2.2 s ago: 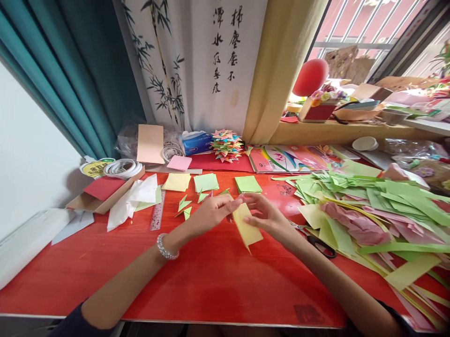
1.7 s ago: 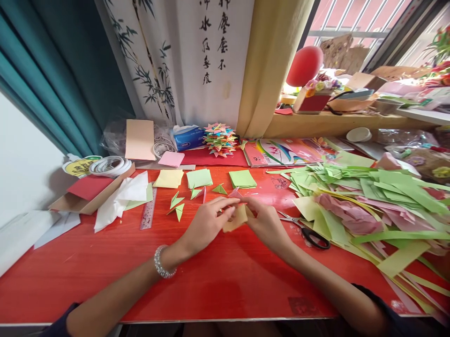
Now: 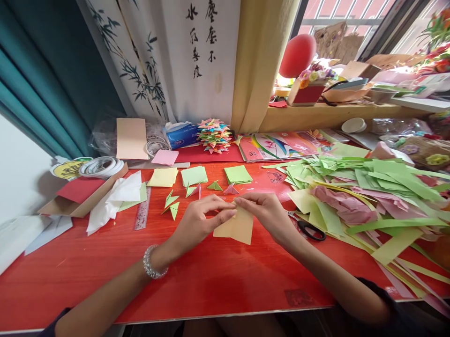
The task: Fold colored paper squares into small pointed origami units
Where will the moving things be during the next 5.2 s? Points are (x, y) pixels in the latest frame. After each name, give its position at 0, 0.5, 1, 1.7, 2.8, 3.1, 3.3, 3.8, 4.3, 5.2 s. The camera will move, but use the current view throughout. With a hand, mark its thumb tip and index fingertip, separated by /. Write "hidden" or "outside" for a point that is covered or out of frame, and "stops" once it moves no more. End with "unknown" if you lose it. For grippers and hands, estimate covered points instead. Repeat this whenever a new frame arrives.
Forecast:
yellow origami paper: (236, 226) (234, 224) (228, 217) (230, 220) (230, 227) (230, 227) (230, 232) (234, 227) (231, 224) (229, 204)
left hand: (233, 213)/(237, 209) (232, 208)/(233, 205) (224, 200)/(229, 206) (227, 204)/(228, 215) (227, 204)/(230, 207) (224, 200)/(228, 211) (228, 206)/(228, 213) (227, 203)/(228, 213) (228, 208)/(226, 213) (221, 199)/(219, 201)
right hand: (238, 199)/(233, 208) (236, 199)/(233, 204) (237, 205)/(226, 191) (233, 203)/(223, 208) (229, 208)/(227, 219) (230, 208)/(233, 223) (229, 211)/(236, 225) (231, 208)/(238, 224) (231, 210)/(232, 221) (236, 197)/(228, 201)

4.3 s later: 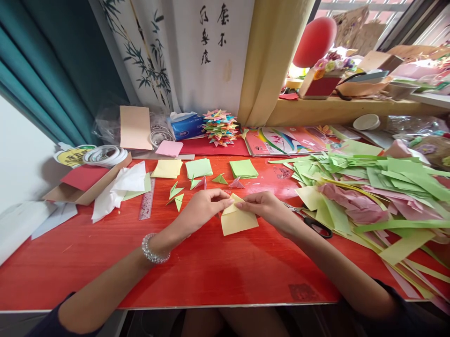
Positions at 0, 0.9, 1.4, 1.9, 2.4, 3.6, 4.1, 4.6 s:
yellow origami paper: (238, 217) (236, 197) (239, 201) (240, 206) (240, 211) (235, 202) (240, 188) (237, 191)
left hand: (236, 201)/(233, 206) (229, 191)/(226, 194) (233, 194)/(232, 196) (234, 198)/(233, 199) (235, 204)/(233, 205) (228, 192)/(225, 195) (232, 196)/(228, 200) (232, 198)/(229, 201)
right hand: (238, 203)/(238, 214) (244, 191)/(236, 194) (248, 193)/(238, 183) (243, 197)/(232, 189) (241, 206)/(233, 201) (245, 191)/(238, 193) (237, 198)/(233, 200) (237, 201)/(233, 202)

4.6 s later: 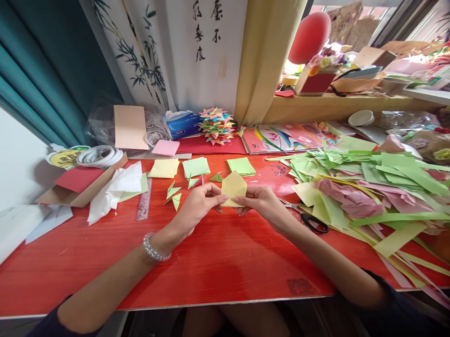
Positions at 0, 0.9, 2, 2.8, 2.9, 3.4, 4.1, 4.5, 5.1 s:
yellow origami paper: (233, 189) (233, 191) (236, 199) (236, 206) (235, 207) (238, 203) (236, 206) (232, 194) (232, 196)
left hand: (229, 196)/(226, 199) (228, 193)/(227, 197) (226, 189)/(232, 184) (229, 193)/(232, 196) (229, 194)/(232, 199) (227, 189)/(226, 202) (231, 198)/(228, 204) (227, 193)/(227, 194) (224, 189)/(230, 188)
right hand: (234, 199)/(231, 200) (232, 198)/(229, 201) (244, 188)/(236, 187) (240, 191)/(234, 188) (239, 191)/(233, 189) (240, 189)/(239, 198) (238, 190)/(234, 198) (236, 194)/(231, 197) (243, 191)/(233, 186)

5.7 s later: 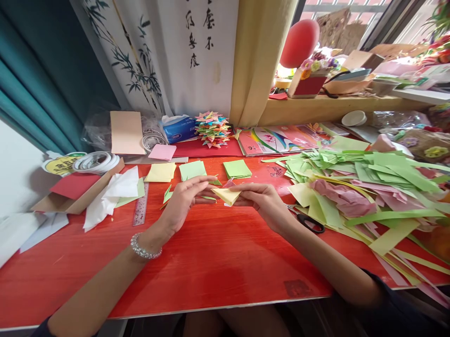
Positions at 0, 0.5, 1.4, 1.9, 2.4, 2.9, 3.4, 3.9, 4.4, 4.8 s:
yellow origami paper: (227, 196) (226, 201) (221, 205) (222, 211) (224, 197) (225, 194) (227, 194) (225, 196) (224, 200) (217, 191)
left hand: (211, 186)/(220, 183) (221, 196)/(221, 198) (222, 195)/(226, 195) (224, 198)/(220, 209) (221, 196)/(226, 184) (220, 197)/(232, 193) (224, 196)/(227, 193) (223, 193)/(225, 192) (224, 197)/(226, 194) (216, 192)/(217, 196)
right hand: (241, 192)/(233, 188) (234, 195)/(227, 192) (222, 216)/(226, 224) (228, 201)/(226, 207) (234, 193)/(231, 193) (237, 192)/(230, 189) (238, 192)/(232, 190) (233, 194)/(226, 186) (230, 198)/(230, 199) (231, 197)/(231, 195)

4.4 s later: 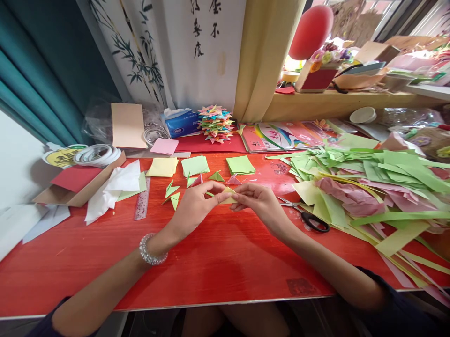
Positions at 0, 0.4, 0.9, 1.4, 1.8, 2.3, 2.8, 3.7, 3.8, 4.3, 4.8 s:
yellow origami paper: (228, 197) (220, 187) (234, 201) (232, 191) (230, 190) (230, 193) (231, 194) (229, 195) (227, 195) (230, 198) (232, 197)
left hand: (228, 193)/(230, 190) (220, 187)/(220, 192) (229, 195)/(235, 187) (227, 191)/(231, 183) (224, 191)/(230, 189) (229, 193)/(230, 192) (230, 193)/(232, 193) (230, 199)/(229, 202) (230, 199)/(226, 204) (234, 202)/(230, 201) (230, 197)/(237, 183)
right hand: (234, 195)/(233, 196) (235, 193)/(235, 191) (235, 193)/(228, 199) (241, 189)/(236, 182) (243, 189)/(237, 189) (238, 192)/(235, 190) (236, 192)/(232, 195) (235, 193)/(236, 200) (234, 193)/(235, 200) (232, 196)/(240, 205) (231, 201)/(228, 211)

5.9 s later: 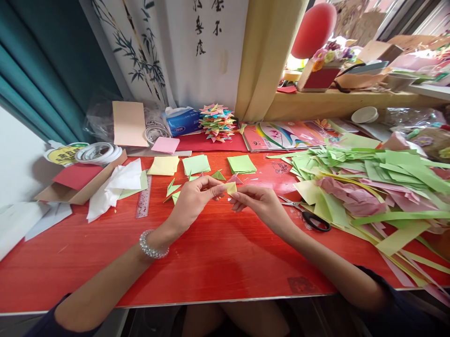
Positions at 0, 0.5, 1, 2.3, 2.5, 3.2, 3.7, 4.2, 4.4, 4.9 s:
yellow origami paper: (231, 189) (225, 198) (225, 201) (225, 196) (228, 193) (235, 193) stops
pale green folded origami unit: (193, 178) (193, 178) (193, 178) (193, 178) (193, 178) (193, 178) (200, 177) (226, 195) (223, 201) (226, 200)
left hand: (226, 187)/(226, 190) (228, 190)/(227, 197) (232, 197)/(229, 205) (229, 196)/(222, 207) (223, 189)/(220, 199) (186, 175)/(195, 170) (196, 175)/(197, 178) (221, 193)/(220, 197) (224, 191)/(222, 185) (225, 193)/(233, 183)
right hand: (235, 194)/(230, 201) (228, 207)/(227, 214) (228, 207)/(226, 217) (232, 197)/(233, 207) (235, 193)/(238, 203) (243, 181)/(249, 201) (237, 187)/(234, 199) (233, 194)/(232, 200) (223, 209)/(226, 215) (226, 203)/(223, 206)

